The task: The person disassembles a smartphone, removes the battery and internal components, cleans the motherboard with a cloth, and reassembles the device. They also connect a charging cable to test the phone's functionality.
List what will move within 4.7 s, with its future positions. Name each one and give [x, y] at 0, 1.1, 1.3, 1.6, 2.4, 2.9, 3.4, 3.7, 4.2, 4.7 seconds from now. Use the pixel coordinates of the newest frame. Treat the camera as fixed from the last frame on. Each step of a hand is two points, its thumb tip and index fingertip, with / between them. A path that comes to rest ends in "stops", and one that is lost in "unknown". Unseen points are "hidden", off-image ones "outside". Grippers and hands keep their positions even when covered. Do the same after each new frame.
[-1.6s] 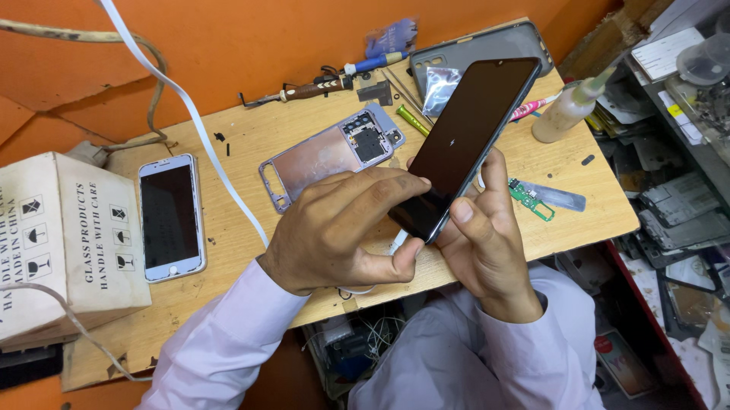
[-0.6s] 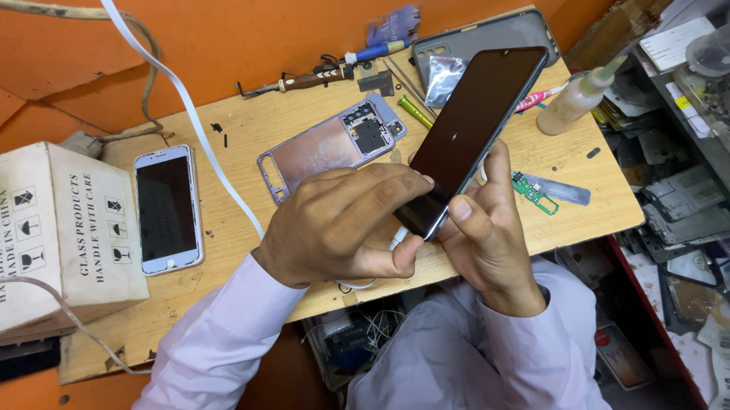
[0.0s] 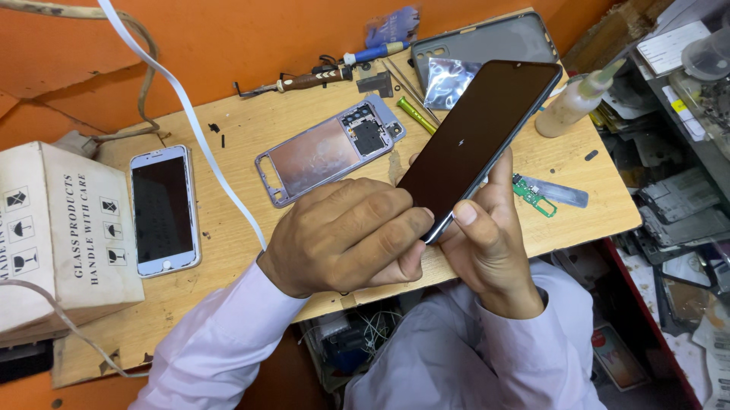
black smartphone with open back: [473, 146] [478, 141] [477, 143] [484, 130] [491, 131] [490, 133] [490, 129] [493, 128] [489, 125] [480, 128]
white charging cable: [194, 121] [185, 142] [187, 140] [247, 90] [178, 98] [184, 103] [186, 104] [188, 104] [157, 115] [143, 150]
left hand: [427, 241]/[422, 213] [401, 234]/[428, 152] [404, 231]/[442, 114] [445, 213]/[481, 57] [424, 210]/[477, 40] [426, 203]/[466, 33] [435, 197]/[465, 41] [436, 197]/[471, 40] [437, 197]/[445, 91] [404, 191]/[398, 120]
right hand: [462, 207]/[482, 122] [435, 210]/[486, 131] [433, 210]/[491, 129] [440, 200]/[494, 117] [448, 213]/[502, 117] [430, 206]/[498, 120] [437, 216]/[490, 124] [441, 213]/[496, 124] [493, 180]/[497, 111] [454, 196]/[473, 117]

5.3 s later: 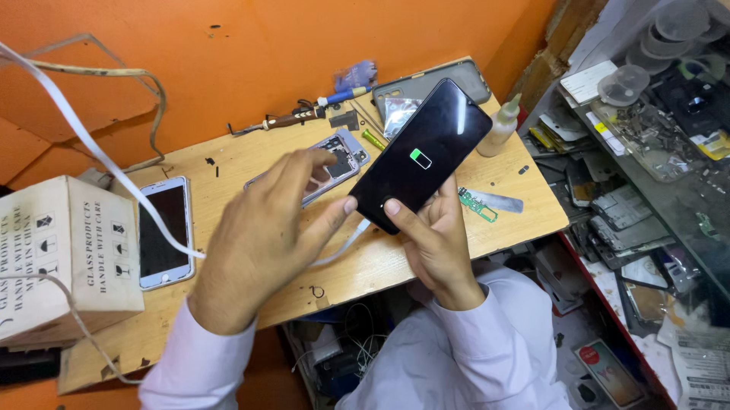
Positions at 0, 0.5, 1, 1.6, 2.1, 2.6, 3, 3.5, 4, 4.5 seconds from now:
black smartphone with open back: [422, 155] [417, 163] [418, 162] [419, 161] [421, 160] [409, 158] [413, 164] [408, 168] stops
white charging cable: [131, 188] [125, 212] [134, 210] [154, 205] [139, 218] [145, 212] [153, 209] [171, 208] [168, 208] [125, 233]
left hand: [349, 206]/[326, 164] [371, 239]/[355, 226] [364, 234]/[355, 217] [365, 232]/[354, 217] [360, 229]/[350, 217] [357, 226]/[348, 215] [363, 237]/[352, 223] stops
right hand: [389, 203]/[417, 149] [385, 216]/[412, 160] [381, 215]/[410, 164] [384, 213]/[410, 161] [398, 219]/[418, 158] [387, 220]/[406, 159] [376, 220]/[405, 164] [375, 222]/[400, 167] stops

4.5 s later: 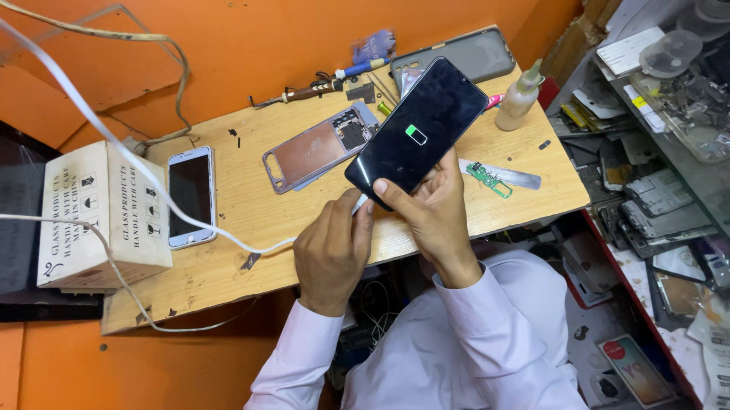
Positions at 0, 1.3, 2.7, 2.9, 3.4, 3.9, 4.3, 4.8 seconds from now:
black smartphone with open back: [416, 133] [417, 126] [368, 135] [376, 131] [362, 129] stops
white charging cable: [154, 182] [140, 122] [186, 162] stops
left hand: [370, 202]/[358, 188] [266, 132]/[268, 107] [348, 145]/[358, 104] [361, 148]/[359, 113] [361, 154]/[357, 114] [362, 154]/[351, 111] [361, 157]/[350, 112] [362, 149]/[350, 105]
right hand: [377, 183]/[408, 133] [403, 167]/[419, 119] [370, 192]/[364, 157] [377, 156]/[389, 141] [360, 121]/[368, 107] [355, 124]/[363, 107] [361, 125]/[372, 115] [352, 121]/[361, 117]

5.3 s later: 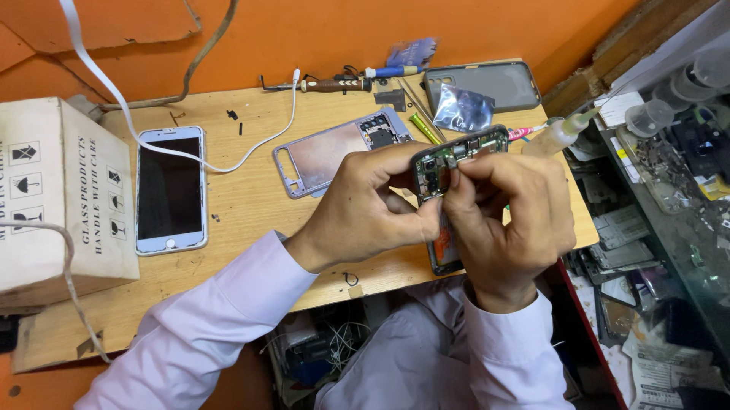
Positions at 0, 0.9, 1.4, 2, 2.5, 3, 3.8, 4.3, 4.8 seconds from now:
black smartphone with open back: [454, 194] [440, 206] [390, 211] [392, 216] [379, 208] [368, 201] [396, 238] [393, 248] [394, 250]
dark blue cloth: hidden hidden hidden hidden hidden hidden [555, 318] [498, 248] [500, 263]
left hand: [436, 208]/[455, 170] [437, 176]/[457, 157] [401, 158]/[415, 173] [423, 172]/[423, 188] unknown
right hand: [455, 162]/[478, 163] [460, 176]/[462, 150] [512, 315]/[507, 302] [507, 371]/[509, 351] [647, 370]/[649, 369] outside [590, 285]/[606, 286] [490, 212]/[507, 190] [461, 212]/[451, 193]

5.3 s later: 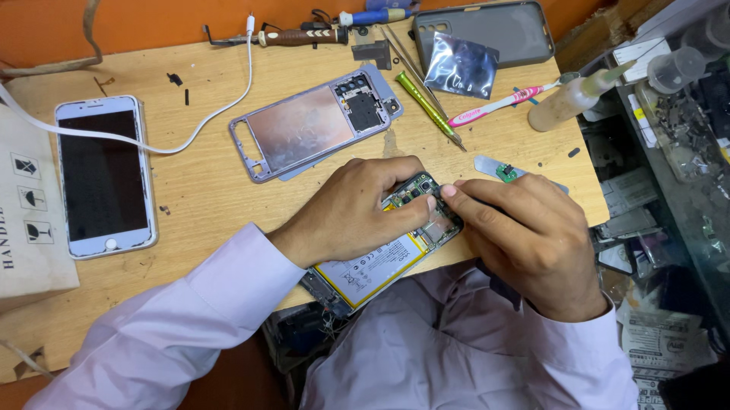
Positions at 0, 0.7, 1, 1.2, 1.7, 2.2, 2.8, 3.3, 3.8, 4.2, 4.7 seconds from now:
black smartphone with open back: [382, 246] [381, 245] [381, 246] [382, 246] [382, 247] [382, 245] [382, 247] [378, 247] [381, 248] [386, 255] [388, 277]
dark blue cloth: [504, 289] [488, 280] [486, 281] [483, 277] [479, 274] [483, 251] [479, 252] [472, 256] [477, 242] [557, 287] [476, 314]
left hand: [427, 206]/[416, 201] [427, 205]/[413, 201] [426, 206]/[410, 200] [425, 206]/[407, 201] [428, 206]/[412, 199] [427, 208]/[416, 198] [427, 209]/[409, 199] [427, 210]/[412, 203] [430, 213]/[421, 208] [437, 231]/[437, 217] [445, 243]/[444, 239]
right hand: [469, 217]/[451, 191] [461, 206]/[448, 185] [465, 209]/[450, 189] [464, 214]/[449, 190] [466, 201]/[460, 184] [450, 200]/[453, 184] [444, 191]/[442, 187] [446, 195]/[445, 190] [477, 189]/[478, 186] [662, 220]/[643, 223] [501, 272]/[474, 248]

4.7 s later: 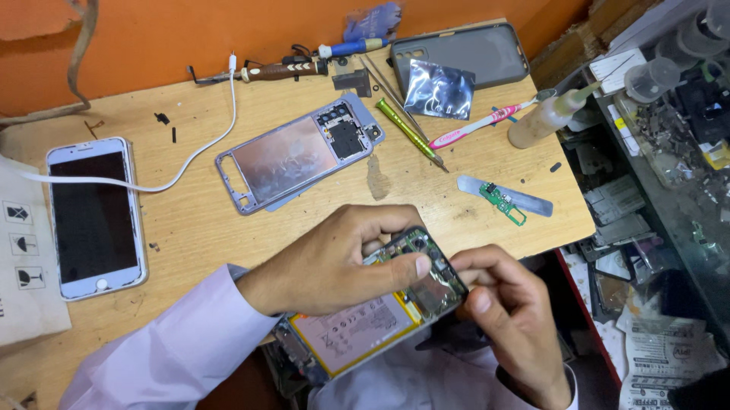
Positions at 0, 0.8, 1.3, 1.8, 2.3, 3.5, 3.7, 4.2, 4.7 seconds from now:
black smartphone with open back: [370, 305] [340, 278] [356, 265] [352, 275] [357, 276] [361, 276] [360, 276] [355, 271] [357, 268]
dark blue cloth: [462, 336] [504, 329] [507, 353] [503, 312] [544, 254] [506, 192] [499, 194] [446, 225] [446, 225]
yellow-green screwdriver: [412, 134] [412, 134] [412, 134] [412, 134] [412, 134] [412, 134] [412, 134] [406, 130] [489, 148]
left hand: [423, 269]/[423, 263] [392, 241]/[390, 230] [399, 237]/[391, 205] [418, 239]/[419, 193] [407, 241]/[414, 223] [402, 231]/[411, 219] [404, 231]/[412, 221] [400, 227]/[407, 221] [399, 224]/[407, 217]
right hand: [482, 293]/[458, 269] [594, 277]/[554, 277] [589, 336]/[567, 327] [575, 293]/[584, 283] [664, 242]/[699, 238] [448, 249]/[439, 224] [445, 246]/[441, 219] [412, 142]/[425, 132] [470, 169]/[499, 124]

